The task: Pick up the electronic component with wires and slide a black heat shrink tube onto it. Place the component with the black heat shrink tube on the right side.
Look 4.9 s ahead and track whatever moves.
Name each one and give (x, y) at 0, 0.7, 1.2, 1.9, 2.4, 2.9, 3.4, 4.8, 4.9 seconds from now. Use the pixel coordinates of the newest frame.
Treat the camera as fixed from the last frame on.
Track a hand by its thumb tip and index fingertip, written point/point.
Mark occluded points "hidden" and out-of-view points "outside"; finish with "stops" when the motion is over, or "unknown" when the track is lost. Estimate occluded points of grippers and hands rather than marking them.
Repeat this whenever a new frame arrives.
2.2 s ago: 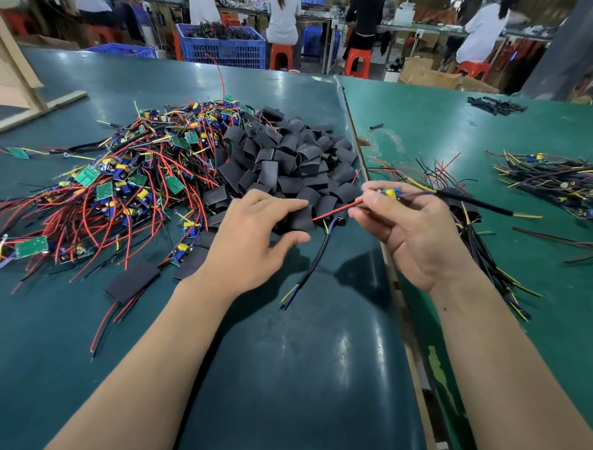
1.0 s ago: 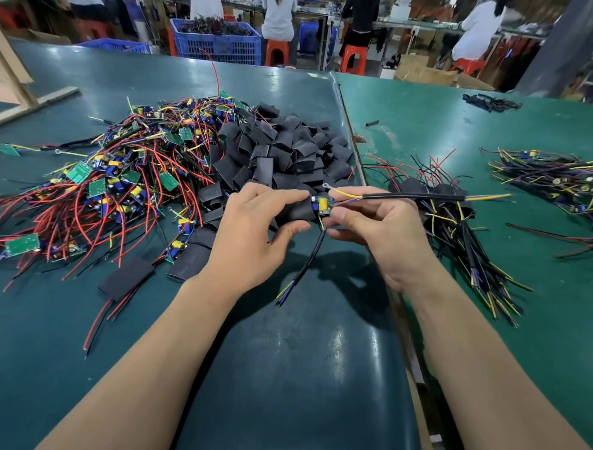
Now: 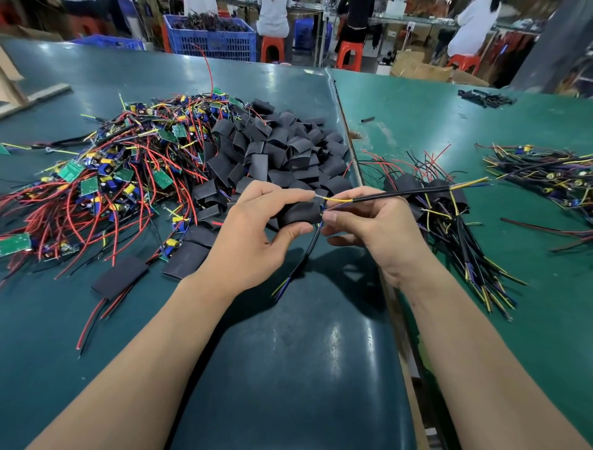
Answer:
circuit board with wires: (309, 212) (348, 175) (454, 180) stops
black heat shrink tube: (302, 212) (348, 175) (454, 180) stops
left hand: (306, 224)/(308, 192) (300, 202)/(292, 176) (290, 200)/(292, 187) (231, 205)/(209, 188) (209, 193)/(208, 196) (210, 209)/(208, 184) (229, 197)/(235, 199) (205, 167)/(172, 152) (197, 164)/(164, 152)
right hand: (323, 217)/(327, 205) (365, 173)/(367, 182) (441, 186)/(431, 190) (376, 189)/(369, 193) (374, 189)/(367, 193) (364, 191)/(356, 198) (363, 191)/(355, 199) (317, 217)/(313, 223) (318, 215)/(313, 222)

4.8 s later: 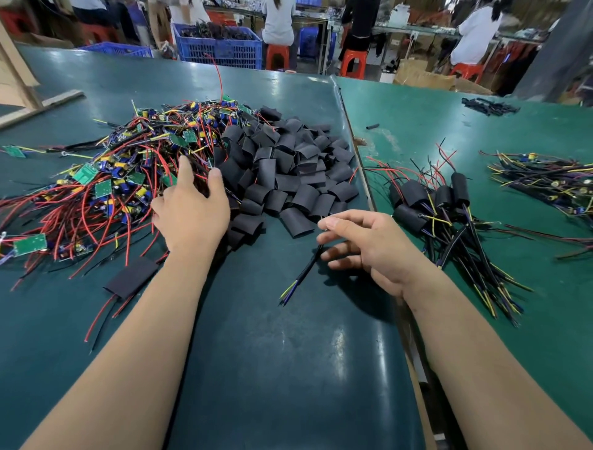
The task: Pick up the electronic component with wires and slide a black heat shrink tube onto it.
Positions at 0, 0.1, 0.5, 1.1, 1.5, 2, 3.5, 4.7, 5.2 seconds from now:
circuit board with wires: hidden hidden hidden (199, 188) (298, 229) (327, 190) (413, 169) (399, 179) (393, 182)
black heat shrink tube: hidden hidden hidden hidden hidden hidden (257, 228) (255, 232) (271, 208)
left hand: (215, 172)/(182, 156) (207, 168)/(175, 157) (174, 173)/(182, 176) (212, 175)/(224, 168) (331, 227)/(342, 214) (296, 205)/(301, 195) (289, 244)/(268, 214) (264, 234)/(270, 205) (280, 218)/(284, 190)
right hand: (324, 222)/(320, 228) (326, 220)/(320, 227) (326, 219)/(322, 227) (327, 218)/(322, 225) (315, 236)/(307, 213) (382, 180)/(365, 178) (395, 173)/(396, 172) (412, 159)/(383, 168) (398, 174)/(382, 173)

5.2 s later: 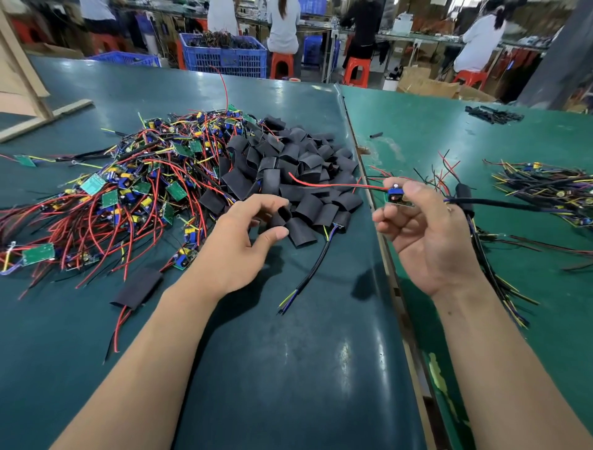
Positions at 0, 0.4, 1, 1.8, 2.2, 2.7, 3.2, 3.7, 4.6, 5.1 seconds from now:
circuit board with wires: (397, 194) (391, 208) (402, 201) (386, 213) (405, 204) (393, 210) (354, 207) (336, 219) (342, 219) (346, 222)
black heat shrink tube: (275, 219) (272, 214) (279, 211) (275, 209) (275, 220) (280, 223) (303, 232) (315, 227) (329, 223) (325, 224)
left hand: (283, 228)/(288, 201) (280, 224)/(284, 195) (279, 223)/(285, 194) (280, 221)/(279, 192) (283, 228)/(285, 200) (287, 235)/(289, 205) (313, 243)/(309, 213) (323, 238)/(318, 210) (314, 229)/(322, 220) (318, 229)/(323, 208)
right hand: (401, 186)/(385, 186) (392, 199)/(378, 199) (403, 194)/(391, 194) (390, 202)/(375, 203) (407, 198)/(394, 197) (394, 202)/(382, 202) (359, 203)/(360, 199) (348, 216)/(338, 207) (354, 209)/(350, 219) (350, 197)/(362, 228)

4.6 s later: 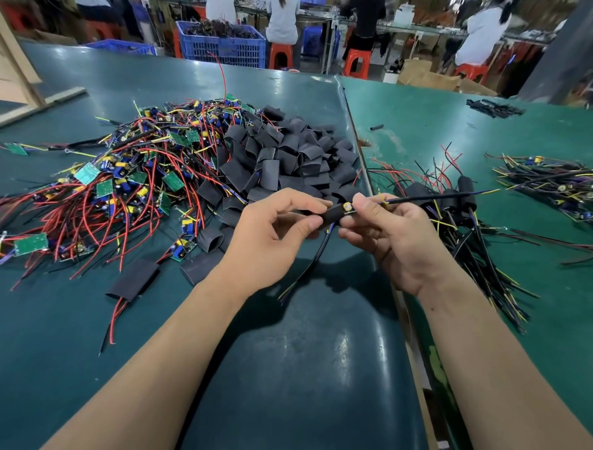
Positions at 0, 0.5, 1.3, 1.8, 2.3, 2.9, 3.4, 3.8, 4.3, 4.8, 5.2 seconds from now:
circuit board with wires: (344, 210) (349, 213) (342, 213) (341, 207) (332, 213) (332, 206) (331, 207) (329, 207) (325, 211) (325, 211) (445, 174)
black heat shrink tube: (331, 214) (327, 215) (325, 218) (325, 206) (328, 214) (324, 207) (320, 208) (320, 209) (319, 213) (320, 213) (445, 174)
left hand: (315, 220)/(324, 211) (319, 221)/(325, 199) (343, 228)/(337, 188) (321, 216)/(316, 176) (325, 219)/(328, 187) (325, 221)/(312, 191) (318, 217)/(308, 194) (321, 221)/(312, 191) (323, 229)/(315, 194) (320, 220)/(318, 191) (315, 209)/(306, 186)
right hand: (356, 199)/(352, 210) (352, 187)/(364, 219) (348, 191)/(354, 215) (351, 190)/(360, 216) (343, 208)/(336, 207) (347, 217)/(348, 209) (354, 201)/(353, 199) (356, 207)/(348, 199) (350, 211)/(349, 203) (345, 207)/(340, 198) (455, 174)/(463, 178)

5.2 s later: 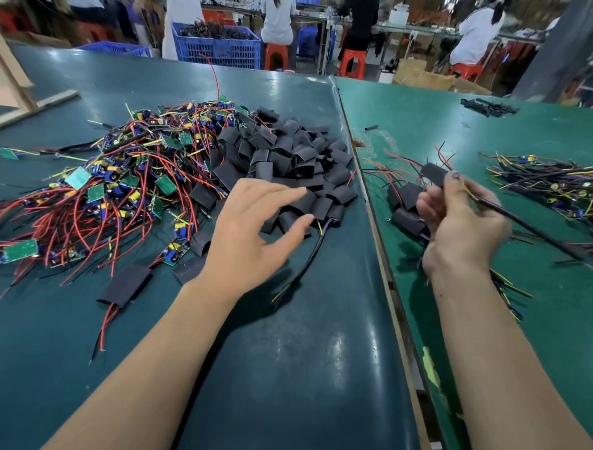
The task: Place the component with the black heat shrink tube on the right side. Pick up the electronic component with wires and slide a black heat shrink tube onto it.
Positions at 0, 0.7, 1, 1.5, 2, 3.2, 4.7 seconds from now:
circuit board with wires: (435, 175) (449, 202) stops
black heat shrink tube: (435, 175) (449, 202) stops
left hand: (307, 212)/(297, 188) (282, 204)/(282, 201) (239, 204)/(228, 190) (230, 210)/(223, 194) (274, 212)/(275, 208) (249, 215)/(250, 204) (168, 166)/(154, 162)
right hand: (446, 175)/(454, 179) (404, 189)/(393, 190) (412, 185)/(404, 182) (384, 195)/(370, 199) (304, 253)/(302, 230) (337, 238)/(331, 220) (324, 235)/(321, 237)

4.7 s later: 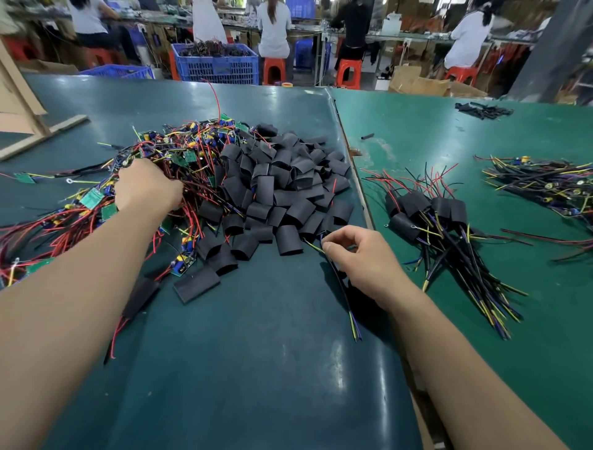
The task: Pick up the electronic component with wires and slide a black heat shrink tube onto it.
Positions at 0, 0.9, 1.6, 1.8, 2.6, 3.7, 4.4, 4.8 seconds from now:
circuit board with wires: hidden (274, 184) (343, 230) (358, 231) (366, 232) (350, 225) (369, 216) (371, 204)
circuit board with wires: hidden hidden (320, 244) (288, 196) (270, 234) hidden hidden hidden
left hand: (175, 183)/(161, 180) (280, 188)/(262, 165) (319, 251)/(309, 234) (285, 198)/(281, 193) (226, 225)/(215, 218) (276, 245)/(279, 229) (268, 254)/(283, 238) (264, 262)/(278, 240)
right hand: (324, 243)/(322, 245) (327, 210)/(313, 226) (340, 221)/(332, 228) (353, 223)/(348, 227) (364, 225)/(337, 217) (351, 227)/(339, 209) (366, 200)/(367, 188) (359, 206)/(364, 193)

